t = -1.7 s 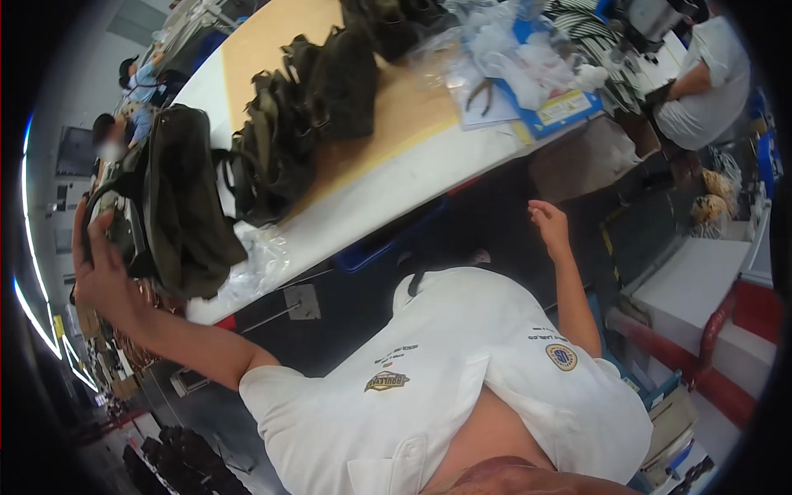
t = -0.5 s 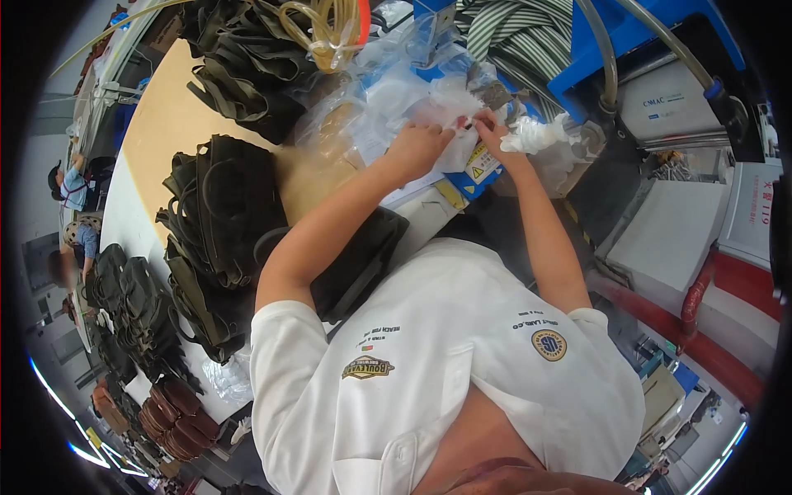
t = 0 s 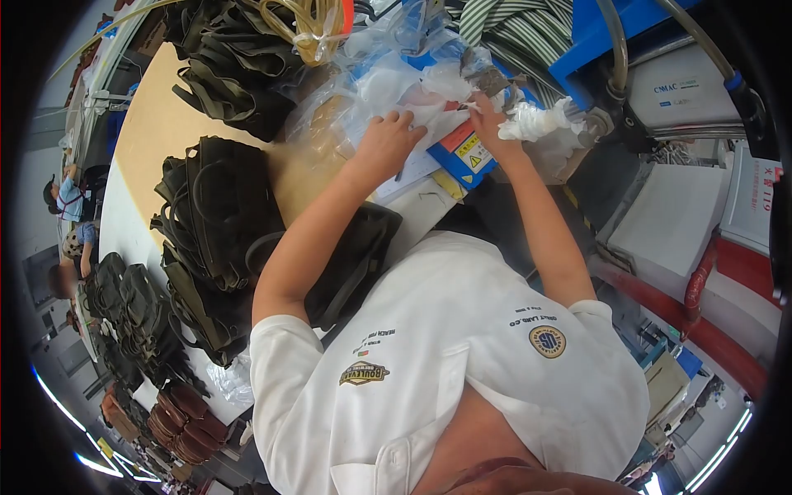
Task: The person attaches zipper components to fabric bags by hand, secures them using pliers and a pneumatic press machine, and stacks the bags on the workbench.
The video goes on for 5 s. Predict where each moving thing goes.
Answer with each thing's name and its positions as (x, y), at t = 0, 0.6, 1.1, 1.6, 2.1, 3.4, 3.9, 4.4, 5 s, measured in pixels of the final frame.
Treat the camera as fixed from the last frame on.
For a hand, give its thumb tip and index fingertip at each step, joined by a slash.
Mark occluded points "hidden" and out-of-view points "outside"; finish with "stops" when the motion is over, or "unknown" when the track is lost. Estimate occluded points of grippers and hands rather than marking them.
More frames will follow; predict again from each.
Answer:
olive canvas bag: (353, 262) (330, 265) (365, 278) (373, 280) (372, 284) (354, 293) (354, 330) (379, 280) (388, 233)
left hand: (401, 146)/(423, 131) (317, 255)/(300, 236) (400, 243)/(386, 253) (407, 231)/(404, 223) (404, 223)/(404, 223) (370, 230)/(379, 234) (315, 253)/(344, 260) (423, 206)/(438, 205) (395, 166)/(409, 163)
right hand: (468, 109)/(471, 100) (450, 109)/(460, 101) (463, 119)/(464, 109) (457, 116)/(453, 108) (440, 109)/(444, 104) (424, 121)/(426, 115) (437, 116)/(424, 102) (572, 64)/(570, 50) unknown

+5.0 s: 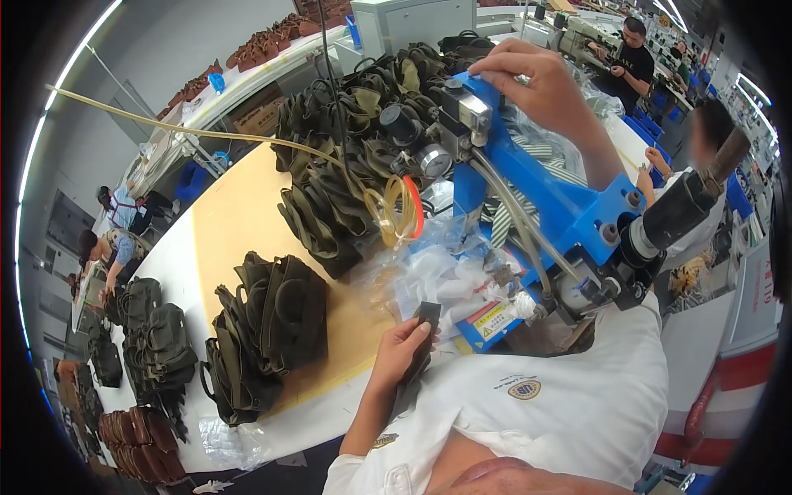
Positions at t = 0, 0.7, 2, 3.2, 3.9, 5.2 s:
olive canvas bag: (412, 369) (417, 380) (450, 391) (477, 364) (485, 354) (483, 355)
left hand: (427, 326)/(436, 326) (455, 338)/(461, 343) (500, 352)/(503, 364) (532, 314)/(529, 323) (528, 306)/(523, 315) (529, 308)/(524, 313)
right hand: (488, 74)/(477, 68) (504, 89)/(495, 74) (505, 367)/(508, 360) (547, 303)/(537, 314) (549, 293)/(540, 298) (550, 294)/(541, 303)

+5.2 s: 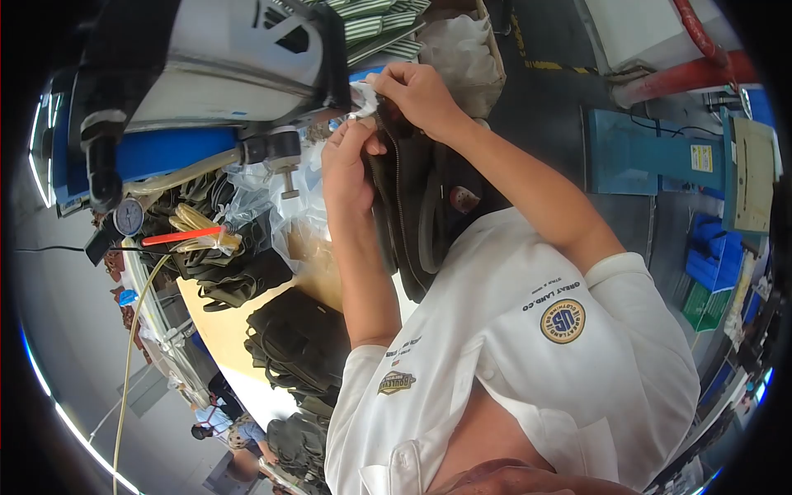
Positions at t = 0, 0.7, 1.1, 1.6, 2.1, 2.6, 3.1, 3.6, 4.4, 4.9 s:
olive canvas bag: (412, 198) (418, 225) (392, 259) (365, 272) (260, 427) (274, 415) (284, 408) stops
olive canvas bag: hidden hidden hidden (355, 414) (355, 414) (355, 414) (361, 415) (366, 418) (396, 322) (376, 310)
small metal zipper slider: hidden (408, 160) (388, 246) hidden hidden hidden hidden hidden hidden hidden
left hand: (368, 121)/(369, 131) (403, 179)/(401, 180) (390, 255)/(390, 252) (424, 332)/(353, 312) (265, 472)/(255, 472) (268, 436)/(268, 441) (327, 418)/(326, 427) (339, 442)/(332, 443) (322, 381)/(321, 363) (340, 350)/(332, 334)
right hand: (369, 80)/(379, 97) (414, 119)/(415, 130) (372, 213)/(375, 211) (327, 230)/(333, 230) (308, 245)/(303, 242) (368, 253)/(366, 249) (373, 253)/(372, 250) (379, 258)/(376, 256) (351, 147)/(343, 140) (347, 130)/(336, 122)

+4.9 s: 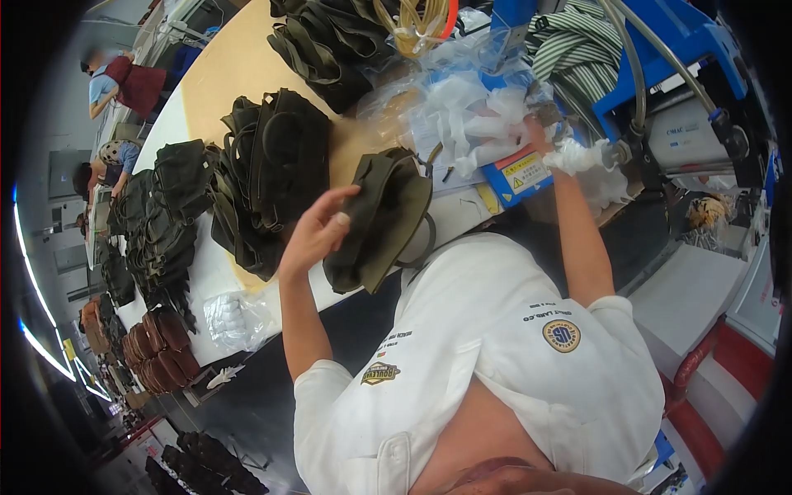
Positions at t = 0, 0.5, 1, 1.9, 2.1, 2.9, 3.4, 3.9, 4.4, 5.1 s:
olive canvas bag: (381, 220) (383, 222) (378, 206) (408, 215) (398, 218) (423, 223) (446, 222) (456, 221) (469, 227) (504, 206)
left hand: (348, 212)/(356, 194) (411, 168)/(398, 150) (350, 126)/(366, 119) (427, 149)/(433, 137) (403, 146)/(416, 141) (480, 146)/(494, 152) (541, 189)/(546, 194) (547, 184)/(549, 193) (565, 198)/(563, 204) (577, 165)/(574, 169)
right hand: (520, 122)/(522, 109) (611, 44)/(603, 33) unknown

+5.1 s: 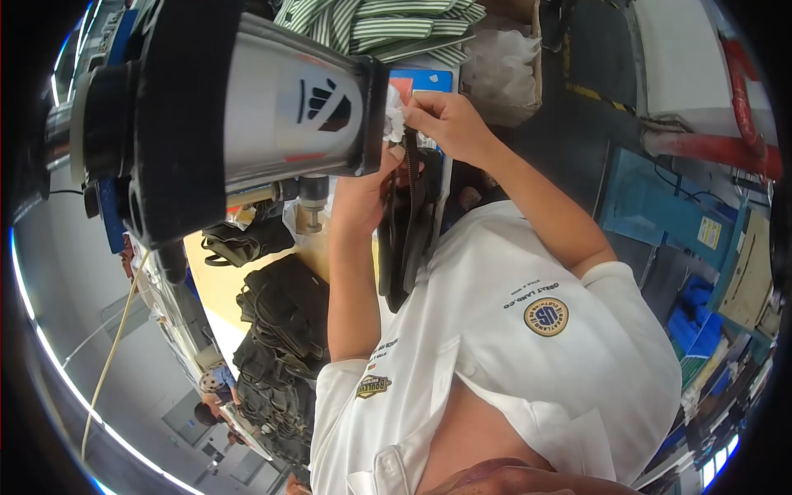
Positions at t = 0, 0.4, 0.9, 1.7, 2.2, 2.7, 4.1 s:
olive canvas bag: (408, 220) (412, 220) (405, 228) (405, 236) (405, 237) (407, 234) (365, 275)
left hand: (394, 147)/(403, 147) (391, 147)/(404, 149) (396, 145)/(401, 148) (394, 148)/(395, 153) (393, 147)/(397, 153) (395, 142)/(400, 148) (400, 256)/(382, 246)
right hand: (401, 114)/(410, 126) (398, 110)/(409, 121) (403, 102)/(413, 117) (418, 92)/(421, 105) (412, 93)/(414, 109) (416, 86)/(408, 100) (380, 215)/(384, 212)

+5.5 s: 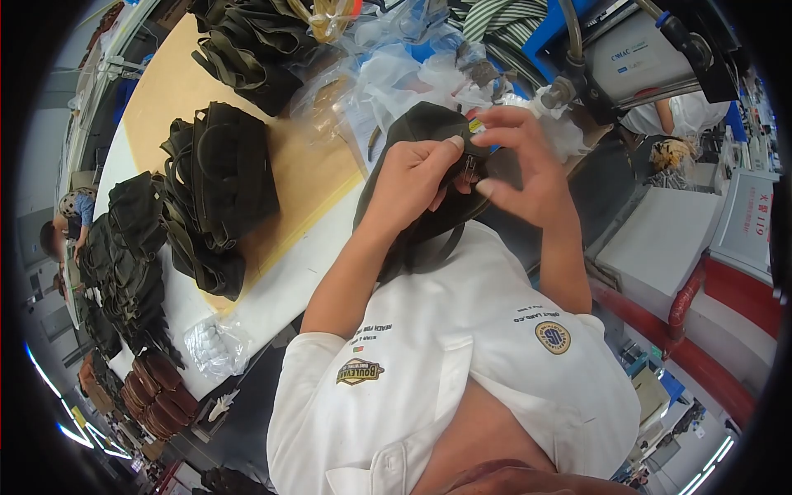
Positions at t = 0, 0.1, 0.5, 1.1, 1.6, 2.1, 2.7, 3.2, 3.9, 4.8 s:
olive canvas bag: (423, 188) (424, 187) (424, 184) (405, 175) (314, 193) (85, 174) (137, 189) (140, 179) stops
olive canvas bag: (198, 254) (198, 254) (198, 254) (198, 254) (198, 254) (198, 254) (198, 254) (196, 249) (244, 291) (360, 231)
small metal zipper slider: (470, 165) (472, 165) (476, 149) hidden hidden hidden hidden hidden hidden hidden
left hand: (457, 139)/(469, 172) (457, 140)/(468, 173) (459, 137)/(472, 170) (455, 187)/(445, 159) (280, 217)/(261, 207) (70, 205)/(69, 210) (122, 224)/(108, 233) (196, 258)/(183, 250) (207, 357)/(197, 350) (362, 190)/(351, 179)
right hand: (485, 178)/(479, 142) (474, 183)/(468, 135) (490, 143)/(488, 115) (474, 136)/(464, 120) (420, 90)/(410, 81) (382, 158)/(380, 155) (367, 172)/(366, 170) (366, 176)/(364, 172) (463, 111)/(462, 103) (462, 120)/(455, 109)

